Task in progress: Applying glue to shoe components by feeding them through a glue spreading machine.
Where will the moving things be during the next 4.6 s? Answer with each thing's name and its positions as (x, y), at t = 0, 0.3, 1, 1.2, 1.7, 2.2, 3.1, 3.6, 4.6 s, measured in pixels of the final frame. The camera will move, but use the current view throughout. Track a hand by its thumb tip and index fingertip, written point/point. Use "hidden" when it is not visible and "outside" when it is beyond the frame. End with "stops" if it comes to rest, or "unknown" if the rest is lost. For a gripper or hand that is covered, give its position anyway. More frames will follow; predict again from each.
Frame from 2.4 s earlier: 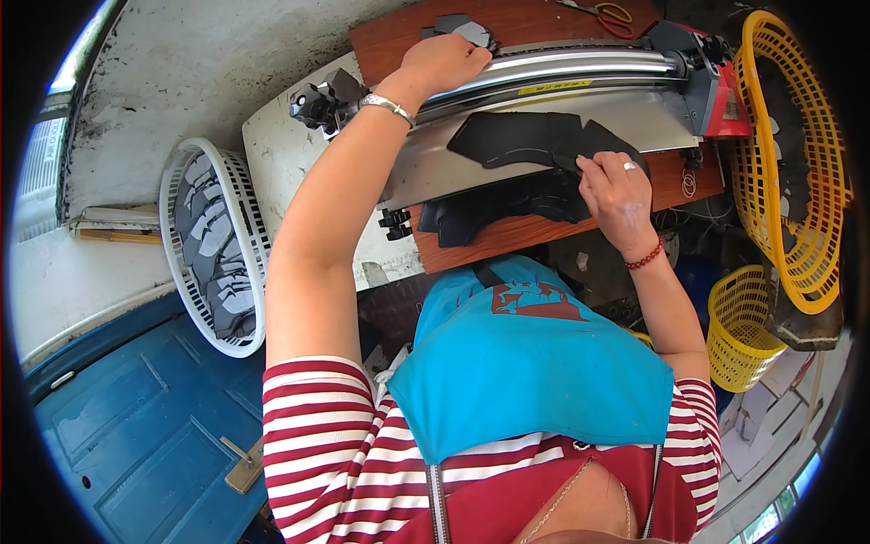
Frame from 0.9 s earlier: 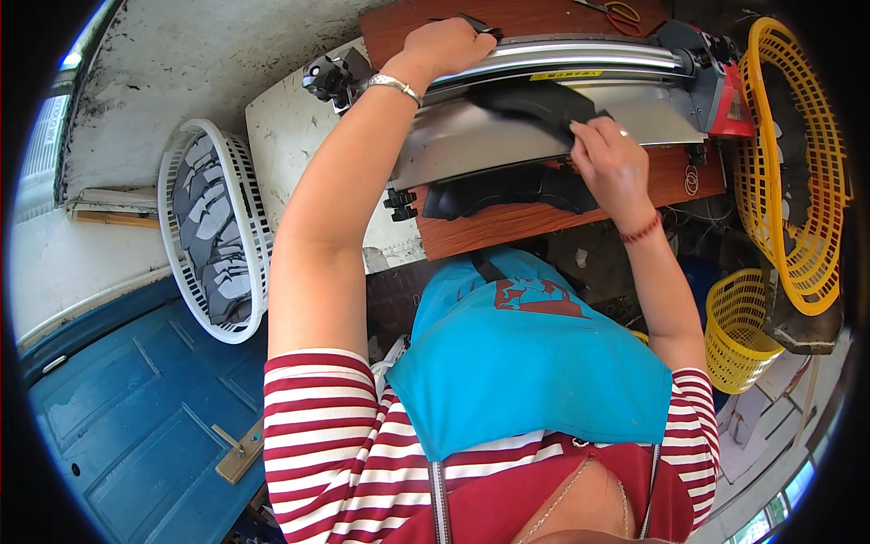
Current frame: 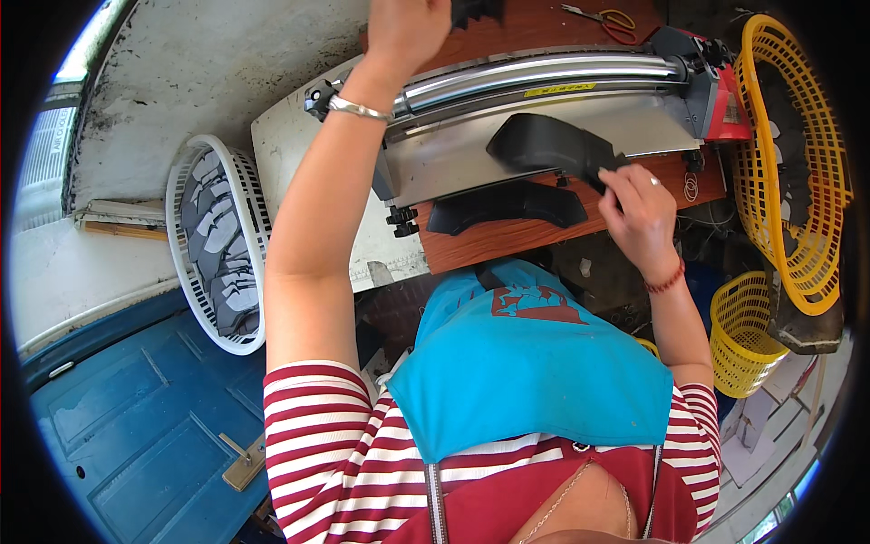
bunch of black and grey shoe pieces: (476, 11) (460, 34) (464, 22) (447, 6) (494, 32) outside (202, 180) hidden hidden
curved black shoe piece: (557, 144) (588, 118) hidden hidden hidden hidden hidden hidden hidden
curved black shoe piece: (507, 203) (507, 203) (516, 209) (548, 141) (591, 106) hidden hidden hidden hidden
left hand: outside (481, 59)/(474, 60) outside (467, 41)/(471, 42) (478, 29)/(466, 20) outside (234, 141)/(227, 134) (226, 34)/(233, 10) (708, 128)/(718, 121)
right hand: (604, 192)/(597, 180) (567, 171)/(561, 159) (577, 235)/(570, 226) (605, 191)/(598, 177) (568, 191)/(562, 182) (548, 208)/(540, 201) (543, 243)/(537, 236) (741, 212)/(742, 201) (736, 199)/(752, 168)

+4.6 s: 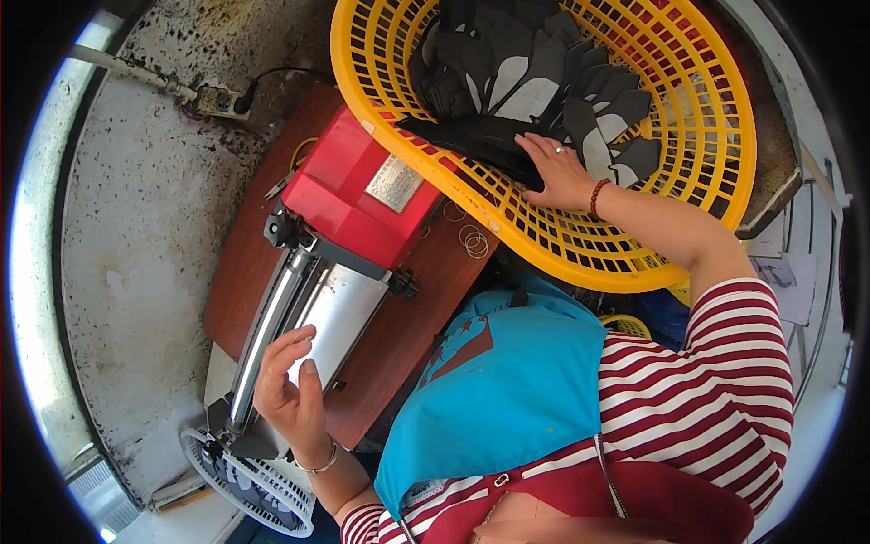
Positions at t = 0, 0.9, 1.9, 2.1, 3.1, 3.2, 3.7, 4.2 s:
thick stack of black shoe pieces: (598, 129) (598, 129) (598, 129) (587, 147) (589, 162) (589, 162) (589, 162) (594, 169)
black shoe piece with grey patch: (476, 140) (575, 81) hidden hidden hidden hidden hidden hidden
left hand: (306, 363)/(305, 347) (352, 344)/(359, 326) (397, 345)/(401, 330) (406, 342)/(410, 326) (461, 313)/(471, 293) (485, 298)/(491, 268) (519, 271)/(531, 232) (517, 268)/(530, 233)
right hand: (526, 195)/(519, 139) (585, 122)/(584, 109) (591, 155)/(581, 149) (616, 144)/(608, 139) (594, 141)/(564, 100) (584, 135)/(555, 95) (598, 158)/(584, 127) (614, 180)/(600, 146)

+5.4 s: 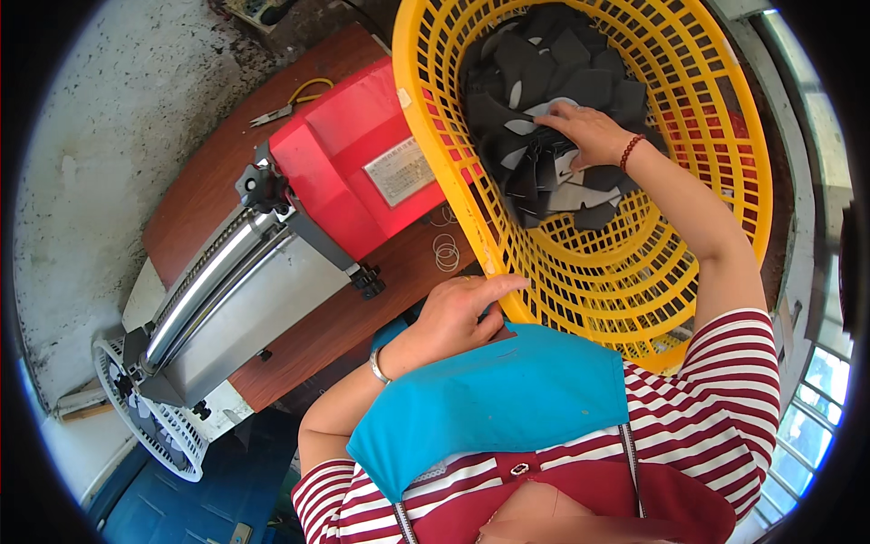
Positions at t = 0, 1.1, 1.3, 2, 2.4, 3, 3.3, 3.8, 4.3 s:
thick stack of black shoe pieces: (571, 184) (562, 207) (555, 197) (655, 218) (306, 439) (296, 375) (293, 363) (286, 365) (246, 401)
left hand: (493, 308)/(521, 283) (496, 304)/(520, 275) (497, 301)/(521, 270) (478, 256)/(581, 285) (297, 399)/(329, 371) (273, 350)/(281, 331) (260, 340)/(265, 321) (265, 351)/(257, 327) (233, 434)/(232, 419)
right hand: (579, 170)/(545, 121) (557, 213)/(561, 154) (553, 209)/(560, 157) (663, 247)/(697, 178) (368, 425)/(323, 433) (319, 380)/(296, 383) (307, 386)/(283, 381) (309, 375)/(290, 367) (287, 385)/(267, 386)

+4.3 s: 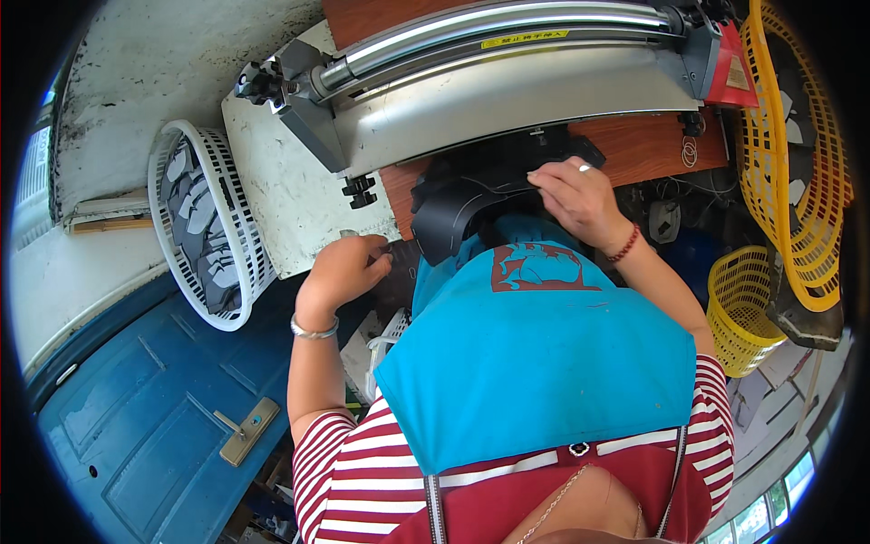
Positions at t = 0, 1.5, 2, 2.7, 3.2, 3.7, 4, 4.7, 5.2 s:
curved black shoe piece: hidden (530, 98) (581, 60) hidden hidden hidden hidden hidden hidden
curved black shoe piece: hidden hidden hidden (526, 88) (600, 59) hidden hidden hidden hidden
curved black shoe piece: hidden hidden hidden hidden hidden (544, 91) (585, 72) hidden hidden
curved black shoe piece: hidden hidden hidden hidden hidden hidden hidden (539, 92) (605, 62)
left hand: (380, 253)/(379, 233) outside outside (430, 2)/(432, 2) outside outside (460, 6)/(442, 15) outside outside
right hand: (548, 190)/(535, 176) (595, 157)/(585, 138) (504, 203)/(490, 184) (587, 136)/(577, 111) (495, 184)/(481, 171) (599, 134)/(589, 109) (538, 136)/(524, 111) (603, 148)/(592, 125) (517, 204)/(503, 185)

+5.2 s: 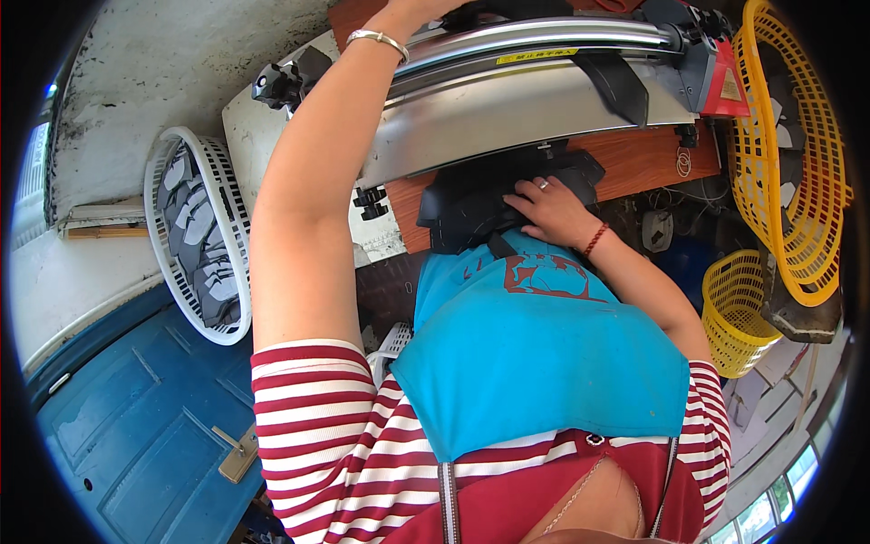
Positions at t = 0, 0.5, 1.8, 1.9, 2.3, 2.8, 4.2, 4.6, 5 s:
curved black shoe piece: hidden hidden (549, 110) (555, 96) (595, 81) hidden hidden hidden hidden
curved black shoe piece: hidden hidden hidden hidden hidden hidden (553, 86) (601, 77) outside
bunch of black and grey shoe pieces: (476, 12) (447, 4) outside (413, 10) (469, 10) outside (402, 2) outside outside
left hand: outside outside (445, 11)/(450, 12) (464, 23)/(456, 29) outside outside (472, 17)/(466, 21) outside outside
right hand: (522, 216)/(509, 198) (589, 186)/(575, 167) (627, 161)/(623, 150) (606, 152)/(605, 144) (518, 209)/(516, 196) (584, 200)/(573, 186) (577, 120)/(574, 110) (530, 208)/(517, 179) (532, 211)/(520, 188)

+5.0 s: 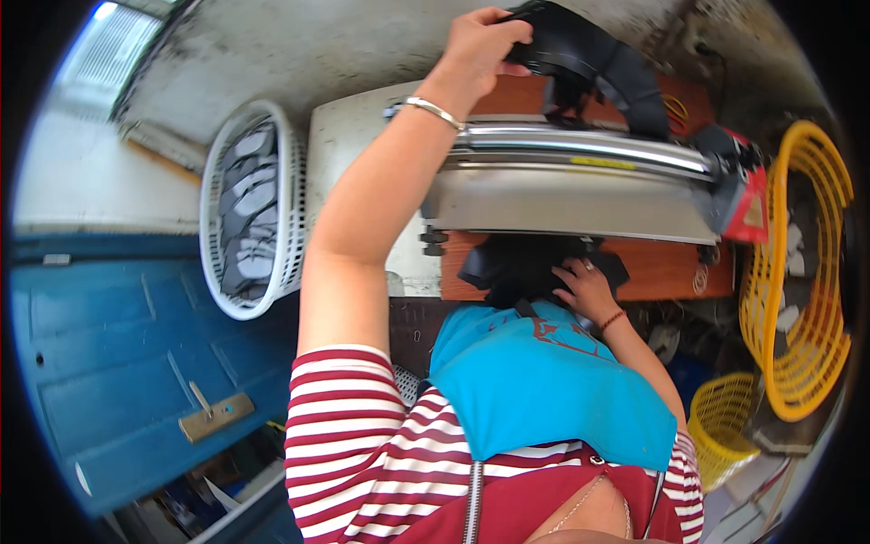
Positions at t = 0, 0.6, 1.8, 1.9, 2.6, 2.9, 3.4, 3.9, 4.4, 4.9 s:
bunch of black and grey shoe pieces: (564, 52) (191, 147) hidden hidden hidden hidden hidden hidden hidden hidden
curved black shoe piece: hidden hidden (638, 198) (635, 192) (579, 127) (542, 94) (554, 102) (559, 102) (559, 94) (526, 77)
curved black shoe piece: hidden hidden hidden hidden hidden hidden (540, 263) (627, 201) (639, 130) hidden
curved black shoe piece: hidden hidden hidden hidden hidden hidden hidden hidden (535, 264) (597, 184)
left hand: (521, 31)/(517, 28) (171, 172)/(167, 173) (557, 109)/(543, 113) (557, 108)/(547, 108) (512, 27)/(533, 15) (519, 58)/(536, 57) (524, 82)/(539, 82) (553, 117)/(537, 120) (539, 54)/(543, 40) (541, 106)/(553, 109)
right hand: (558, 293)/(554, 271) (562, 289)/(556, 271) (586, 236)/(580, 220) (580, 251)/(573, 235) (538, 283)/(533, 271) (538, 273)/(532, 259) (541, 286)/(534, 276) (582, 243)/(579, 226) (538, 276)/(534, 268) (609, 227)/(607, 210)

